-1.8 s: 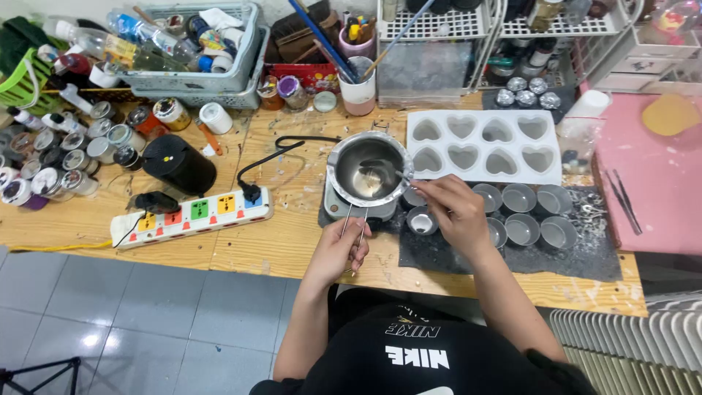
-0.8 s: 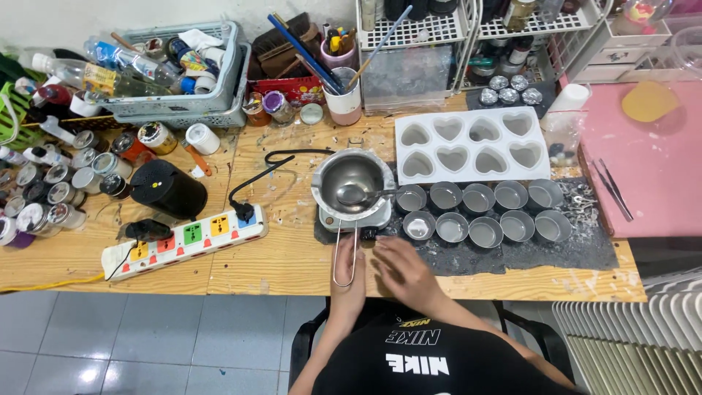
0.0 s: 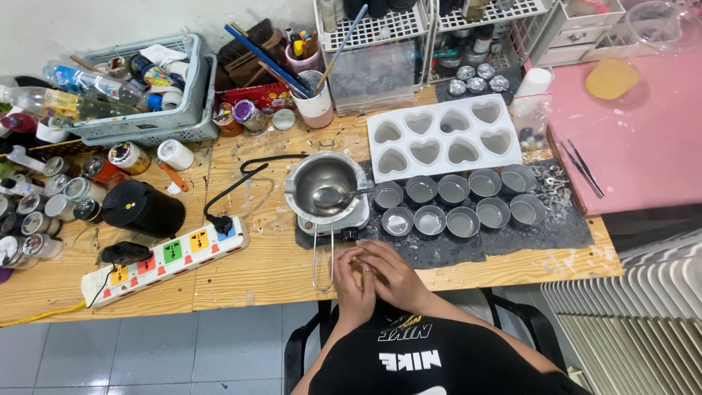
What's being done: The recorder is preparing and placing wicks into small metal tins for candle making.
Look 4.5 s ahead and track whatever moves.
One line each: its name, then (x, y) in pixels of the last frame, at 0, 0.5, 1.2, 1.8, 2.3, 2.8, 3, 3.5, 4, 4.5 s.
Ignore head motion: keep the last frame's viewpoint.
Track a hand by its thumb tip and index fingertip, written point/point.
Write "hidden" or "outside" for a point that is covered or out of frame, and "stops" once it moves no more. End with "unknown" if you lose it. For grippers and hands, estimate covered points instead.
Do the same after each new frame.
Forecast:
left hand: (367, 265)/(359, 250) (426, 215)/(407, 191) (438, 194)/(416, 177) (436, 193)/(416, 174) (436, 193)/(416, 173) (432, 192)/(407, 173) (431, 192)/(407, 175) (433, 196)/(407, 176) (436, 196)/(414, 174) (439, 200)/(420, 181)
right hand: (362, 272)/(359, 254) (499, 175)/(499, 166) (528, 146)/(529, 139) (531, 141)/(531, 137) (528, 143)/(528, 139) (527, 144)/(527, 140) (527, 143)/(527, 140) (530, 138)/(530, 135) (529, 141)/(529, 137) (524, 159)/(528, 153)

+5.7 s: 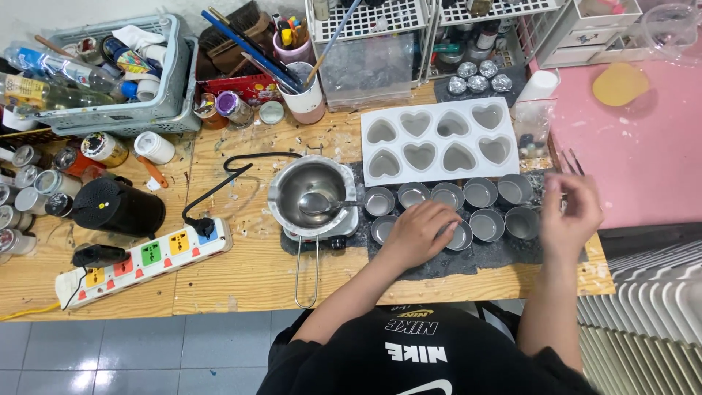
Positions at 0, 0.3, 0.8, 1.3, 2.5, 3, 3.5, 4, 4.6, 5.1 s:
short candle wick with metal tab: hidden hidden hidden (557, 214) (495, 219) (490, 229) (495, 232) (497, 228) stops
left hand: (456, 227)/(456, 220) (461, 233)/(459, 227) (466, 239)/(464, 235) (506, 250)/(505, 244) (490, 229)/(496, 210) (487, 233)/(494, 220) (489, 231)/(491, 227) (492, 230)/(490, 226) (493, 237)/(495, 218) (489, 234)/(490, 217)
right hand: (552, 180)/(550, 179) (562, 215)/(561, 216) (544, 222)/(554, 206) (558, 218)/(562, 216) (503, 226)/(505, 221) (496, 237)/(497, 233) (503, 236)/(504, 232) (499, 237)/(504, 229) (513, 234)/(515, 223) (511, 231)/(513, 222)

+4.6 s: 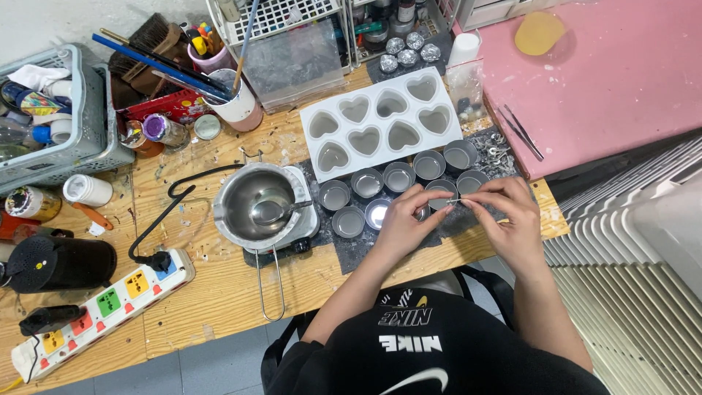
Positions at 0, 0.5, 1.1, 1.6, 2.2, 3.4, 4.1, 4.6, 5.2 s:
short candle wick with metal tab: (454, 201) (453, 199) (441, 197) (440, 197) (439, 196) (440, 199) hidden hidden hidden
short candle wick with metal tab: hidden hidden hidden hidden hidden (415, 199) (428, 207) (453, 199) (455, 204)
left hand: (451, 213)/(450, 194) (447, 210)/(446, 193) (428, 204)/(426, 193) (428, 204)/(426, 194) (428, 204)/(427, 193) (428, 206)/(414, 163) (443, 224)/(417, 165) (448, 211)/(456, 192) (449, 212)/(447, 199)
right hand: (469, 206)/(468, 195) (466, 204)/(466, 195) (446, 200)/(449, 196) (444, 201)/(446, 196) (444, 200)/(445, 195) (450, 196)/(449, 186) (437, 212)/(439, 201) (461, 198)/(454, 195) (465, 208)/(461, 198)

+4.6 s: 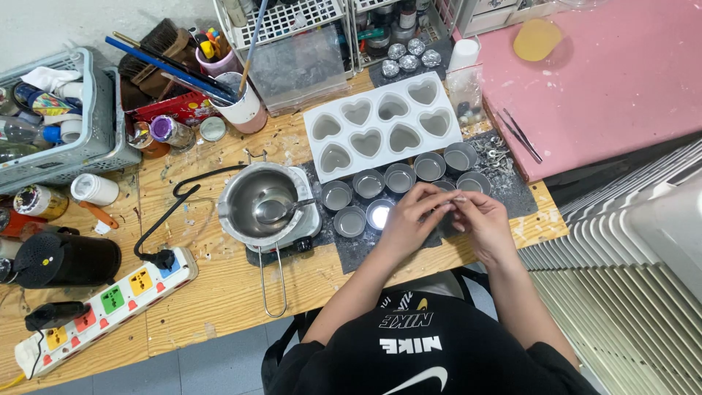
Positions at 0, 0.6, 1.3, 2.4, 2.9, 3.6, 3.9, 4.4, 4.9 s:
short candle wick with metal tab: (453, 199) (455, 203) (455, 204) (470, 188) stops
left hand: (448, 210)/(456, 191) (449, 211)/(447, 198) (450, 211)/(444, 200) (462, 232)/(461, 202) (462, 233)/(461, 202) (461, 233)/(460, 203) (461, 234)/(461, 203) (463, 231)/(459, 200) (479, 214)/(469, 184)
right hand: (461, 199)/(454, 196) (464, 207)/(461, 198) (463, 210)/(464, 199) (475, 188)/(476, 183) stops

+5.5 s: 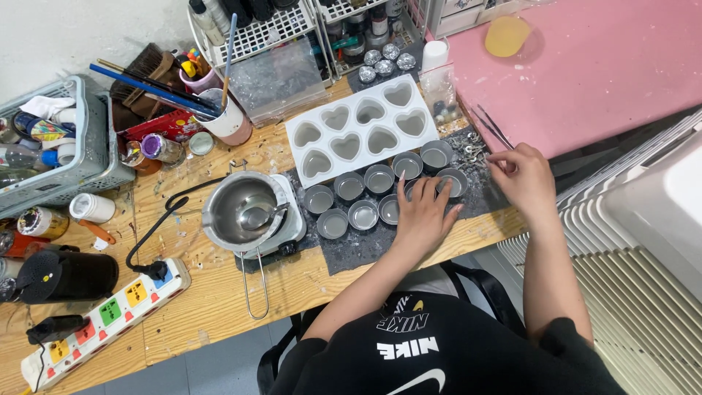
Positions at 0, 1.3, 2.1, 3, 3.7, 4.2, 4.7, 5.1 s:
short candle wick with metal tab: (485, 160) (480, 173) (453, 176) (447, 153) (432, 154) stops
left hand: (460, 209)/(447, 183) (469, 194)/(465, 174) (448, 189)/(449, 175) (430, 180)/(422, 162) (433, 195)/(428, 167) stops
right hand: (490, 167)/(491, 158) (489, 174)/(489, 167) (466, 181)/(464, 174) (457, 159)/(460, 152) (439, 158)/(439, 153) stops

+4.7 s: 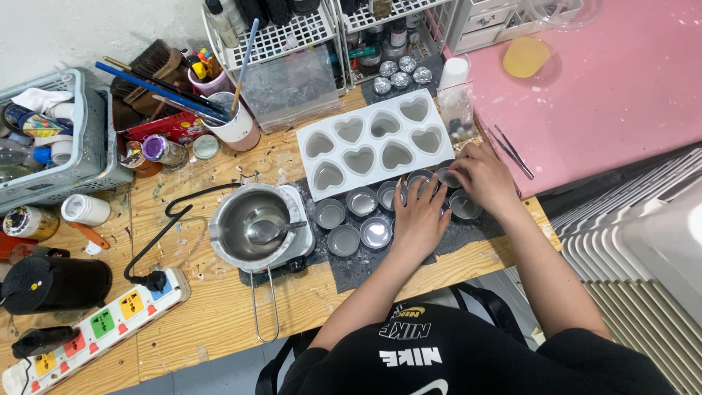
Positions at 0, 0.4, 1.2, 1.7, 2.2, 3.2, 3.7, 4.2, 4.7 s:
short candle wick with metal tab: hidden hidden hidden (493, 190) (491, 207) (490, 222) (481, 204) (455, 202) (444, 204)
left hand: (448, 214)/(443, 185) (448, 215)/(444, 185) (480, 229)/(482, 221) (486, 248)/(480, 246) (482, 223)/(481, 215) (482, 232)/(486, 220) (467, 215)/(473, 201) (447, 211)/(449, 198) (436, 213)/(436, 201)
right hand: (453, 175)/(455, 170) (455, 176)/(456, 170) (502, 198)/(505, 187) (494, 199)/(496, 193) (502, 209)/(498, 205) (501, 230)/(503, 224) (489, 213)/(491, 205) (465, 204)/(468, 199) (451, 204)/(454, 201)

